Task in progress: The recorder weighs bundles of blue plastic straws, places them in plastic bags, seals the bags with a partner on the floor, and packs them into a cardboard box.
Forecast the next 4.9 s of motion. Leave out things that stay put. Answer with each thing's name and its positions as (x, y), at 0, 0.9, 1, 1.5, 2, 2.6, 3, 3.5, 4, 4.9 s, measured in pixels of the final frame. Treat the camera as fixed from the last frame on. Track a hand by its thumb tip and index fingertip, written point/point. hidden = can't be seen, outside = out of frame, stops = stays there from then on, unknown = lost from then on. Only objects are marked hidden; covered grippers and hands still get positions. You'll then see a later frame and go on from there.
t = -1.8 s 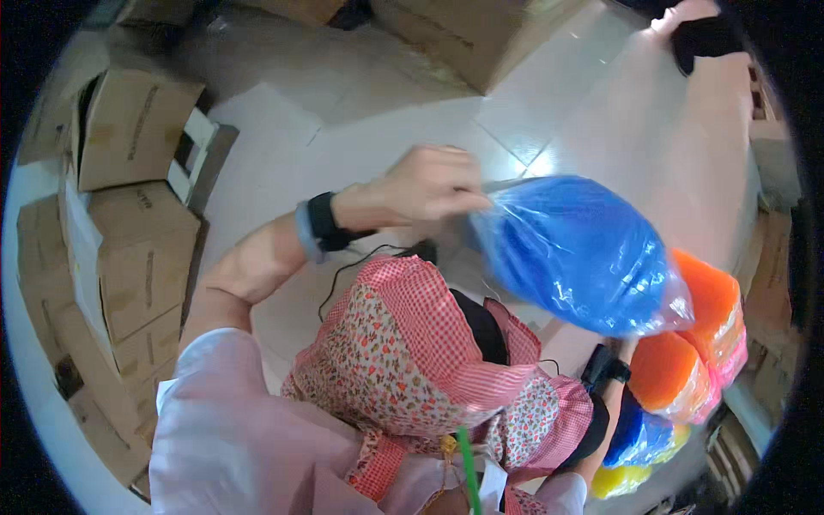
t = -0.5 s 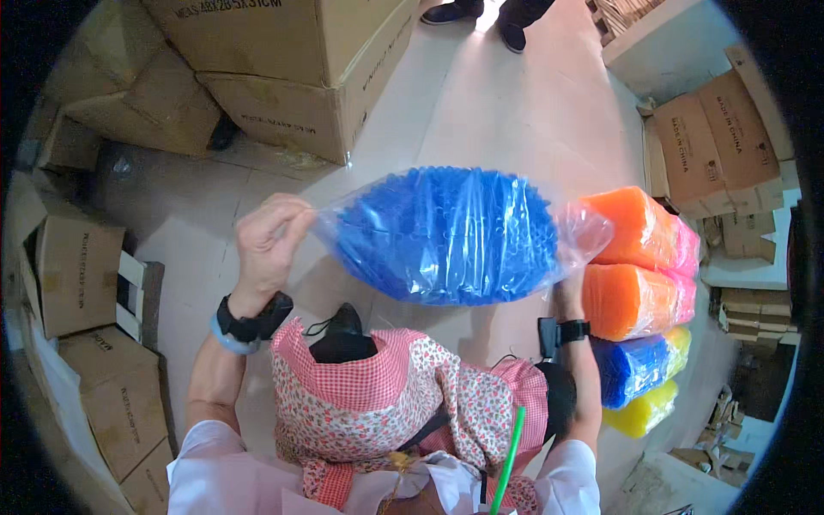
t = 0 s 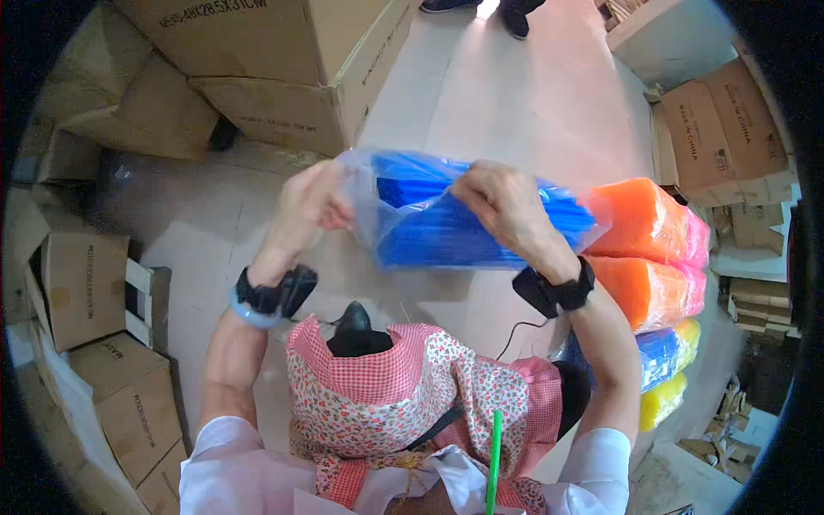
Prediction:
clear bag of blue straws: (463, 212) (469, 207) (480, 205) (466, 213) (504, 211) (504, 222) (513, 227) (511, 212) (510, 194) (503, 190)
left hand: (340, 173)/(349, 181) (392, 160)/(383, 182) (376, 143)/(371, 166) (367, 155)/(353, 176) (383, 146)/(364, 171) (390, 196)/(369, 213) (405, 195)/(378, 220) (426, 173)/(409, 192) (371, 140)/(362, 161) (369, 130)/(357, 149)
right hand: (469, 190)/(472, 188) (577, 205)/(565, 207) (584, 218)/(574, 220) (587, 236)/(587, 227) (611, 206)/(602, 211) (611, 208)/(605, 212) (620, 211)/(610, 214) (606, 188)/(597, 192) (622, 194)/(613, 199) (615, 190)/(611, 191)

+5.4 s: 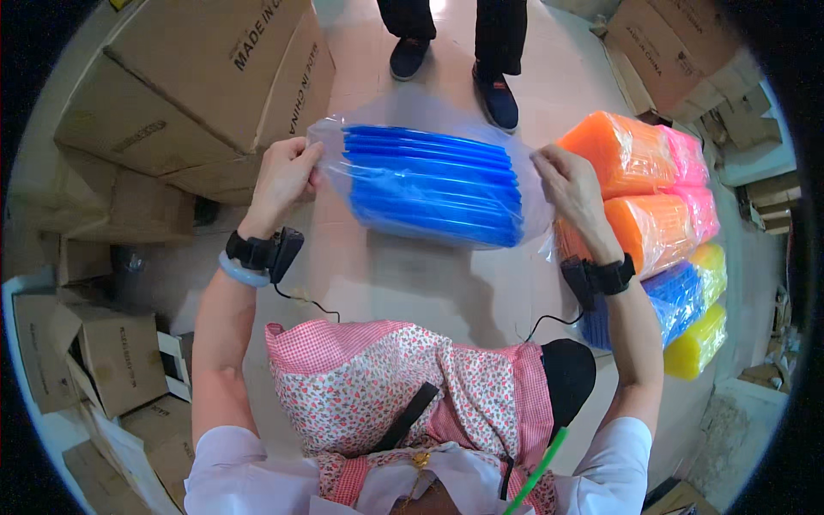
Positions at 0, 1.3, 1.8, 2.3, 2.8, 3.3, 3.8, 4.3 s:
clear bag of blue straws: (433, 184) (413, 183) (416, 182) (406, 179) (419, 179) (422, 174) (427, 180) (429, 176)
left hand: (317, 150)/(315, 162) (453, 209)/(449, 162) (430, 217)/(435, 190) (424, 247)/(435, 201) (428, 233)/(435, 194) (430, 227)/(437, 191) outside (69, 102)/(119, 47)
right hand: (538, 160)/(538, 160) (467, 169)/(463, 154) (470, 205)/(465, 193) (465, 248)/(465, 234) (457, 246)/(459, 238) (442, 211)/(443, 187) (440, 213)/(441, 199) (381, 216)/(372, 180)

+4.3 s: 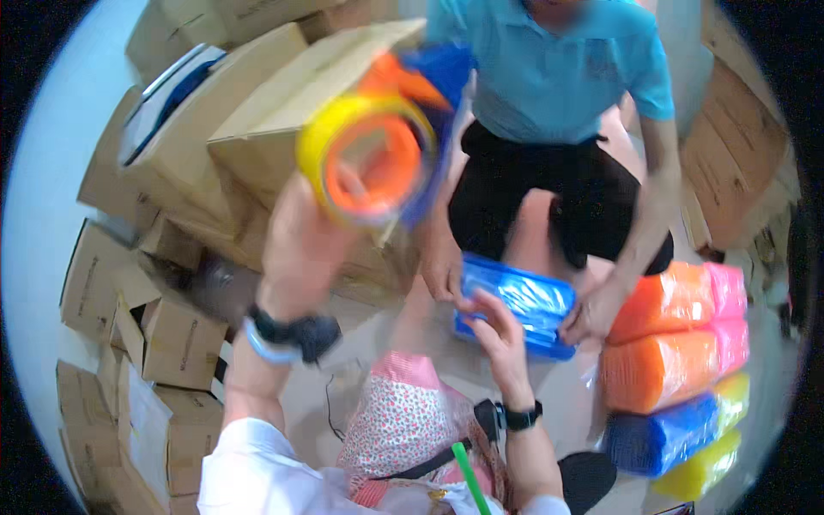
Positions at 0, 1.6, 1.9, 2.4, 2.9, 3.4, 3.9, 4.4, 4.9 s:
orange and blue tape dispenser: (384, 139) (493, 390) (498, 418) (501, 389) (504, 395) (481, 422) (482, 403) (480, 389) (470, 390)
left hand: (313, 175)/(349, 151) (526, 318)/(522, 320) (543, 242)/(538, 243) (535, 265)/(541, 259) (506, 348)/(537, 336) (473, 372)/(499, 368) (500, 368)/(498, 376) (514, 231)/(509, 234) (512, 248)/(515, 225)
right hand: (477, 325)/(475, 298) (471, 430)/(487, 414) (476, 442)/(489, 430) (489, 405)/(495, 402) (498, 405)/(496, 405) (470, 436)/(481, 437) (474, 421)/(480, 414) (468, 405)/(476, 399) (465, 400)/(466, 400)

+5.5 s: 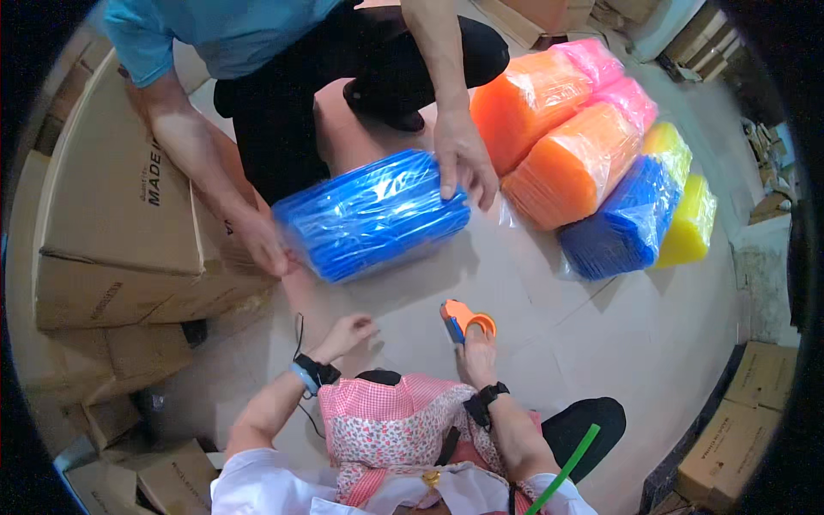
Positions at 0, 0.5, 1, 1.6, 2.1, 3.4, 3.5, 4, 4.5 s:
clear bag of blue straws: (373, 215) (373, 215) (373, 215) (399, 204) (406, 177) (396, 161) stops
orange and blue tape dispenser: (466, 322) (463, 324) (463, 324) (464, 320) (468, 319) (454, 306) (453, 306) (446, 312) (458, 313)
left hand: (376, 324)/(373, 321) (270, 260)/(275, 240) (327, 201)/(305, 190) (414, 272)/(369, 224) (394, 209)/(376, 167) (402, 158)/(387, 155) (401, 157)/(387, 156) (399, 154)/(370, 145) (400, 150)/(368, 149)
right hand: (457, 336)/(467, 329) (463, 291)/(473, 286) (447, 363)/(466, 344) (453, 340)/(466, 331) (453, 337)/(469, 329) (454, 330)/(454, 313) (454, 331)/(452, 314) (451, 339)/(448, 321) (462, 339)/(459, 322)

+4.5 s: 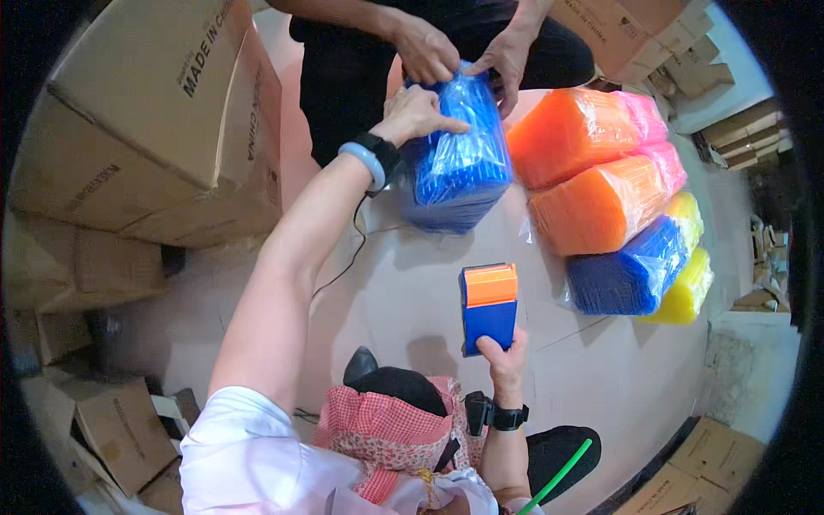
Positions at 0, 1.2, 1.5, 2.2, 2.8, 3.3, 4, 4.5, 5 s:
clear bag of blue straws: (453, 148) (445, 149) (445, 149) (445, 149) (445, 149) (445, 149) (445, 149) (444, 159) (429, 151)
orange and blue tape dispenser: (489, 309) (475, 302) (467, 284) (491, 222) (461, 313) (449, 266) (457, 344) (451, 338) (469, 341)
left hand: (466, 135)/(431, 124) (480, 223)/(474, 236) (471, 224)/(464, 234) (440, 34)/(438, 32) (437, 55)/(435, 50) (400, 242)/(434, 234) (472, 175)/(482, 124) (460, 167)/(466, 124) (421, 116)/(424, 141)
right hand: (478, 337)/(477, 320) (460, 331)/(461, 311) (454, 318)/(456, 295) (475, 266)/(475, 255) (453, 338)/(449, 337) (447, 276)/(448, 285) (440, 359)/(454, 351) (441, 360)/(444, 351) (512, 152)/(507, 149)

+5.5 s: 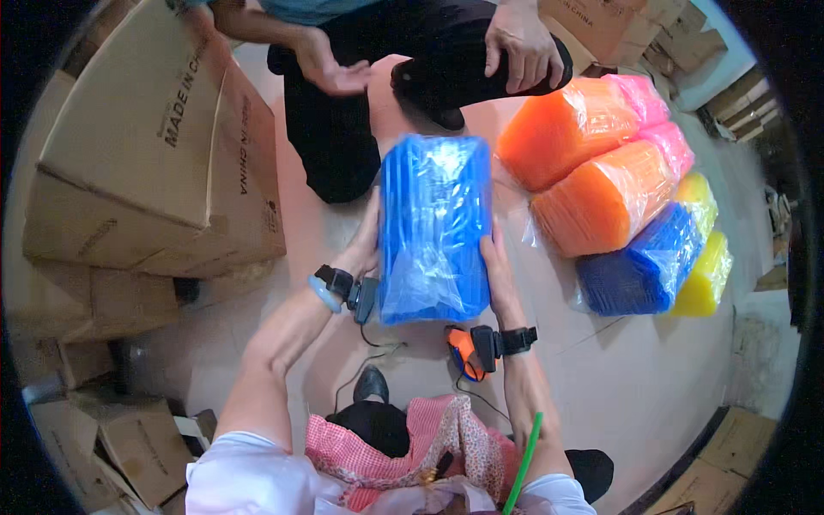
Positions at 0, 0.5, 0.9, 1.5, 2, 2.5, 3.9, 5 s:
clear bag of blue straws: (435, 229) (412, 231) (405, 245) (406, 263) (425, 247) (402, 257) (403, 241) (465, 241)
left hand: (381, 189)/(413, 206) (336, 272)/(336, 228) (373, 298)/(340, 245) (368, 306)/(333, 257) (355, 178)/(355, 162) (355, 182)/(376, 185) (320, 232)/(338, 216) (363, 279)/(386, 273)
right hand: (477, 262)/(494, 229) (431, 329)/(452, 287) (457, 245)/(481, 203) (345, 178)/(348, 143) (466, 210)/(474, 190) (447, 202)/(444, 191) (462, 240)/(462, 213) (553, 262)/(515, 262)

